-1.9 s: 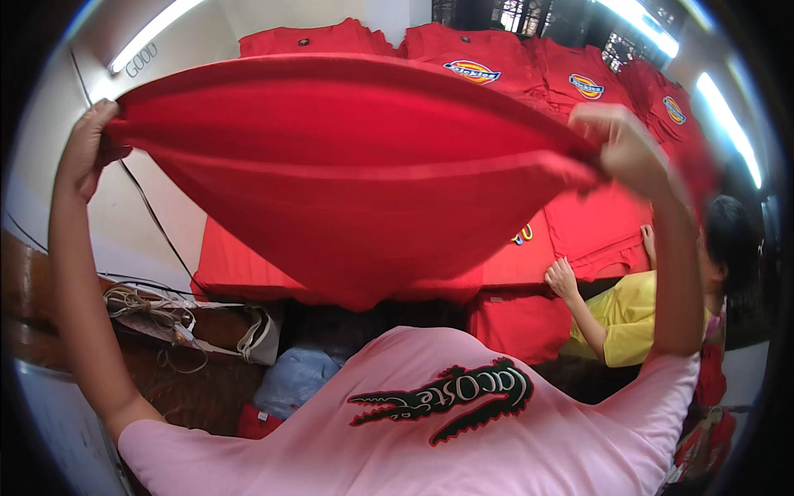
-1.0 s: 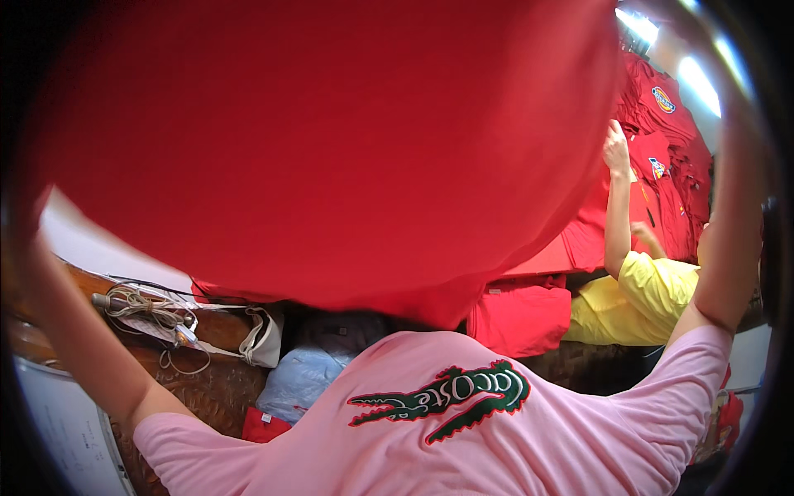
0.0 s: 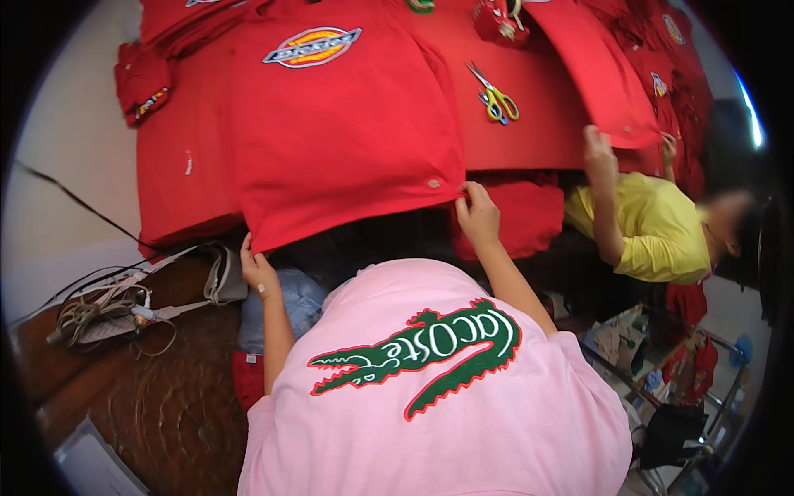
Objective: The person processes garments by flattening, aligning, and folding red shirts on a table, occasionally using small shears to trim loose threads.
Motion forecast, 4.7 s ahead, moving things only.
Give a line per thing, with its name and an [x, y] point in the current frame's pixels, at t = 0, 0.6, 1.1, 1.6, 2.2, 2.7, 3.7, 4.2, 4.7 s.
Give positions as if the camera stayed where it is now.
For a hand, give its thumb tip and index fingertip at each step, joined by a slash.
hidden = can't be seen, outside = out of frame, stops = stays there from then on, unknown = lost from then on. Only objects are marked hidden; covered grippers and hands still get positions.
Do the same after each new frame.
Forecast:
red Dickies tank top: [341, 112] [342, 126] [342, 148] [333, 127] [347, 128] [337, 102] [333, 107] [339, 122] [344, 132]
left hand: [251, 250]/[246, 234] [243, 258]/[237, 243] [273, 303]/[264, 290] [262, 123]/[247, 108] [275, 102]/[284, 103] [262, 53]/[295, 53] [236, 31]/[274, 37] [247, 133]/[253, 139] [244, 145]/[234, 140]
right hand: [463, 195]/[464, 187] [474, 204]/[475, 199] [463, 252]/[462, 246] [409, 92]/[410, 97] [463, 102]/[462, 105] [399, 50]/[390, 60] [416, 15]/[410, 17] [420, 118]/[436, 125] [455, 122]/[471, 123]

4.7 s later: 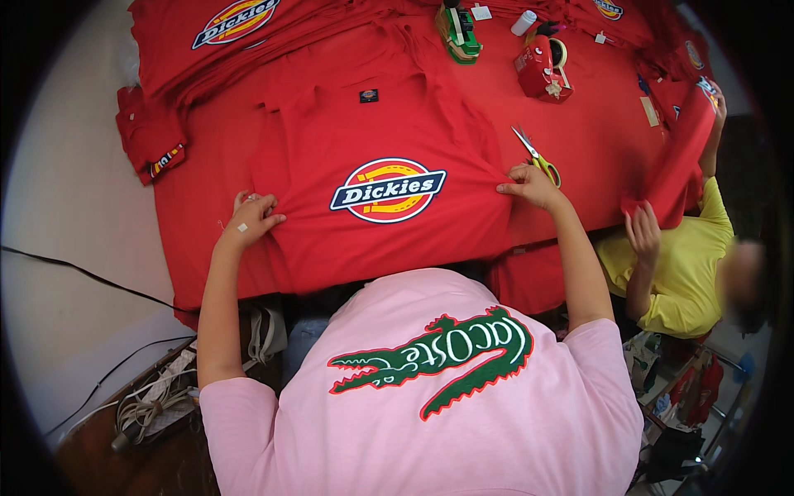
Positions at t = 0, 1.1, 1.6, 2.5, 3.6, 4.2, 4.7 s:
red Dickies tank top: [390, 205] [389, 219] [389, 219] [387, 211] [396, 236] [379, 159] [374, 170]
left hand: [283, 218]/[270, 211] [380, 222]/[367, 180] [304, 131]/[299, 110] [289, 141]/[284, 135] [307, 244]/[299, 238] [128, 137]/[150, 107] [269, 183]/[251, 168]
right hand: [499, 191]/[513, 190] [403, 234]/[396, 193] [439, 114]/[428, 93] [451, 119]/[449, 107] [488, 213]/[489, 194] [603, 55]/[581, 35] [484, 155]/[487, 133]

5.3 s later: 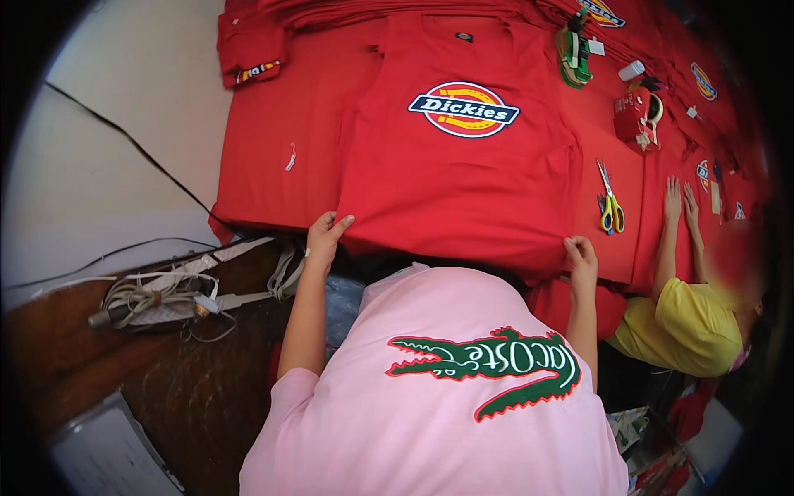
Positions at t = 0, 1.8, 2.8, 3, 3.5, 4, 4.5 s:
red Dickies tank top: [462, 149] [467, 162] [477, 175] [565, 39] [474, 229] [483, 64] [471, 152]
left hand: [351, 216]/[348, 214] [351, 145]/[353, 135] [321, 169]/[326, 166] [82, 153]/[59, 123] [270, 165]/[280, 146] [278, 129]/[283, 117] [356, 178]/[351, 160]
right hand: [568, 241]/[569, 243] [572, 176]/[589, 185] [604, 196]/[602, 194] [734, 167]/[746, 150] [664, 180]/[653, 154] [646, 150]/[646, 128] [604, 251]/[558, 207]

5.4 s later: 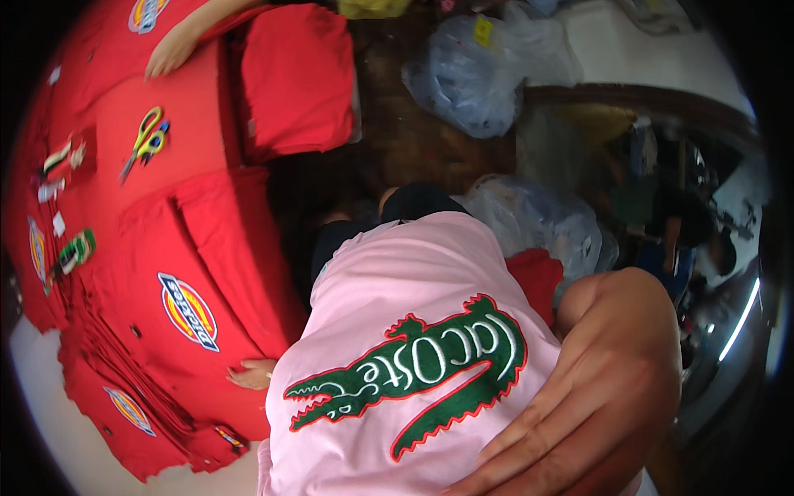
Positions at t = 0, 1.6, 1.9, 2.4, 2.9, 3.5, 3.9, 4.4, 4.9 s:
red Dickies tank top: [192, 310] [192, 310] [192, 310] [192, 310] [192, 310] [193, 302] [199, 295] [189, 283] [197, 299]
small blue thread snips: [155, 143] [155, 143] [155, 143] [155, 143] [155, 143] [155, 143] [155, 143] [155, 145] [136, 180]
right hand: outside [429, 202]/[378, 229] [394, 226]/[377, 221] [180, 205]/[173, 195] [120, 230]/[119, 221] [108, 252]/[105, 246] [147, 151]/[144, 147] [155, 141]/[153, 134] [140, 174]/[134, 170]

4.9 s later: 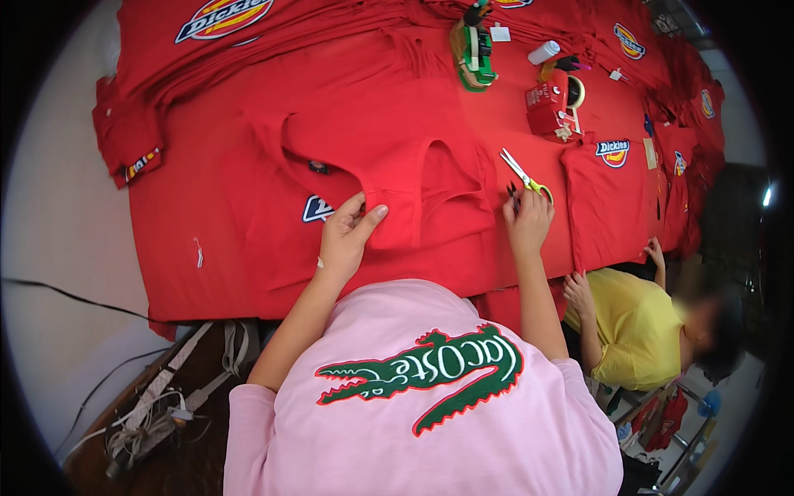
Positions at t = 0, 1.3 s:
red Dickies tank top: [366, 205] [359, 180]
small blue thread snips: [514, 195] [449, 228]
left hand: [382, 209]/[383, 189] [284, 142]/[293, 93]
right hand: [514, 196]/[521, 192] [435, 235]/[438, 221]

